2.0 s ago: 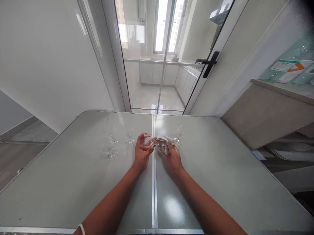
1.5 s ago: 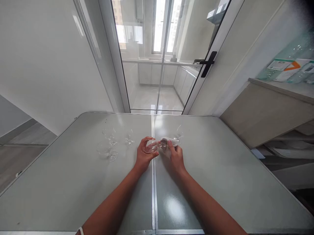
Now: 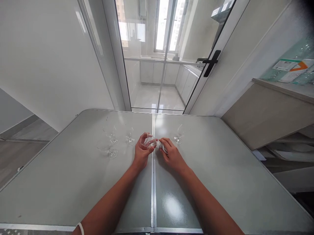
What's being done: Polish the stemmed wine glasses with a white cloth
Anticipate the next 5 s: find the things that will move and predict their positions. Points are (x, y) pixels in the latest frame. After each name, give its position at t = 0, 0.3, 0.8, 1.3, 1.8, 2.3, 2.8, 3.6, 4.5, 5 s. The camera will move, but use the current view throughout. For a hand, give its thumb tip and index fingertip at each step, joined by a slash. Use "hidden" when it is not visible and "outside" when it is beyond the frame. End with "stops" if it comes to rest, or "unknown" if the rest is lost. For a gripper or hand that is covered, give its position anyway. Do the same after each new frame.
white cloth: (163, 146) (163, 153) (166, 152) (163, 144) (168, 142) (166, 144) (172, 153) (176, 146) (187, 146) (187, 146)
clear stemmed wine glass: (149, 142) (152, 145) (150, 142) (150, 142) (151, 142) (149, 141) (150, 142) (181, 142) (192, 135) (192, 134)
left hand: (155, 147)/(149, 136) (155, 151)/(152, 137) (153, 150)/(151, 137) (157, 148)/(150, 137) (158, 148)/(151, 138) (155, 145)/(149, 137) (156, 146)/(148, 134) (157, 149)/(153, 140) (134, 141)/(124, 137) (132, 137)/(125, 134)
right hand: (161, 149)/(157, 141) (162, 147)/(160, 149) (166, 143)/(162, 145) (172, 139)/(165, 140) (168, 144)/(168, 140) (166, 150)/(159, 146) (165, 148)/(165, 150) (176, 144)/(174, 140) (192, 140)/(192, 140) (189, 140)/(190, 140)

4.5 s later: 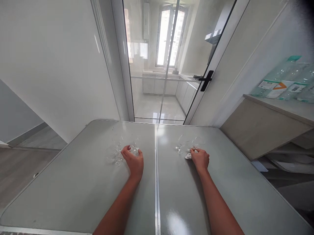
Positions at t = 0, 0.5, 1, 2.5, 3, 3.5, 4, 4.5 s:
white cloth: (189, 156) (189, 155) (198, 168) (168, 156) (172, 159) (172, 160) (174, 166) (173, 160)
clear stemmed wine glass: (133, 147) (135, 145) (148, 146) (166, 155) (169, 159) (169, 160) (171, 167) (171, 160)
left hand: (140, 150)/(132, 145) (138, 146)/(132, 143) (149, 150)/(145, 145) (160, 160)/(161, 153) (167, 166)/(168, 159) (168, 165)/(169, 163) (169, 167)/(165, 175) (169, 165)/(170, 159)
right hand: (193, 150)/(194, 149) (191, 149)/(192, 149) (189, 153)/(195, 163) (172, 161)/(170, 152) (173, 158)/(168, 151) (175, 155)/(169, 153) (179, 157)/(170, 156) (177, 149)/(172, 146)

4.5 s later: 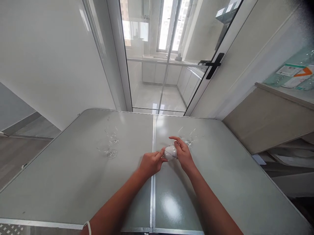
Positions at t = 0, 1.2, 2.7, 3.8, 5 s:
white cloth: (170, 153) (179, 147) (168, 149) (167, 146) (164, 162)
clear stemmed wine glass: (168, 153) (165, 151) (162, 153) (164, 147) (154, 147)
left hand: (166, 158)/(167, 152) (158, 156)/(163, 157) (159, 155)/(155, 158) (162, 152)/(158, 156) (152, 146)/(156, 140)
right hand: (175, 142)/(170, 139) (190, 139)/(187, 137) (174, 145)/(165, 138) (169, 144)/(161, 141) (158, 156)/(159, 161)

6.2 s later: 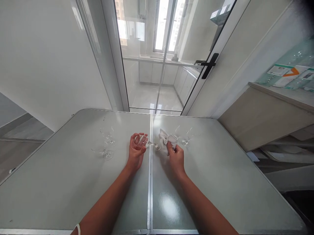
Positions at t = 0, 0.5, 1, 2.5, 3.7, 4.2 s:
white cloth: (166, 142) (172, 145) (159, 147) (164, 151) (160, 160) (175, 169)
clear stemmed wine glass: (142, 141) (139, 140) (143, 143) (152, 151) (151, 149) (183, 141)
left hand: (146, 147)/(139, 135) (137, 142)/(131, 134) (146, 151)/(140, 136) (156, 163)/(152, 144) (151, 154)/(150, 138) (149, 148)/(156, 140)
right hand: (168, 142)/(166, 147) (180, 142)/(173, 139) (162, 144)/(157, 142) (160, 149)/(160, 148) (151, 161)/(151, 160) (171, 153)/(169, 158)

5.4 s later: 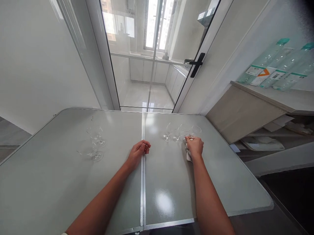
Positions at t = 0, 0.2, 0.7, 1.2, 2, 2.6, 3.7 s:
white cloth: (188, 153) (188, 154) (189, 155) (191, 167) (162, 159) (157, 159) (160, 153)
clear stemmed wine glass: (91, 153) (91, 153) (91, 153) (90, 161) (89, 151) (136, 143) (143, 147)
left hand: (145, 143)/(150, 148) (145, 144)/(149, 151) (156, 155)/(145, 163) (102, 161)/(94, 165) (99, 151)/(93, 150) (142, 141)/(141, 137) (142, 153)/(145, 154)
right hand: (186, 137)/(188, 138) (186, 138)/(188, 138) (185, 140)/(190, 142) (178, 152)/(183, 156) (159, 152)/(160, 151) (154, 154)/(155, 152) (169, 142)/(167, 145)

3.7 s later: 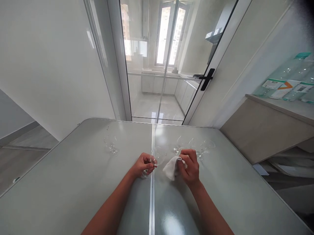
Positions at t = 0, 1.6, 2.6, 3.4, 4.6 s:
white cloth: (172, 167) (167, 162) (166, 165) (168, 160) (169, 161)
clear stemmed wine glass: (154, 160) (162, 165) (163, 166) (165, 161) (165, 162)
left hand: (153, 166)/(155, 167) (161, 174)/(158, 175) (164, 174)/(153, 173) (164, 168)/(159, 169) (162, 167)/(161, 164)
right hand: (180, 157)/(179, 159) (180, 161)/(173, 158) (168, 163)/(168, 161) (175, 154)/(170, 149) (176, 154)/(167, 150)

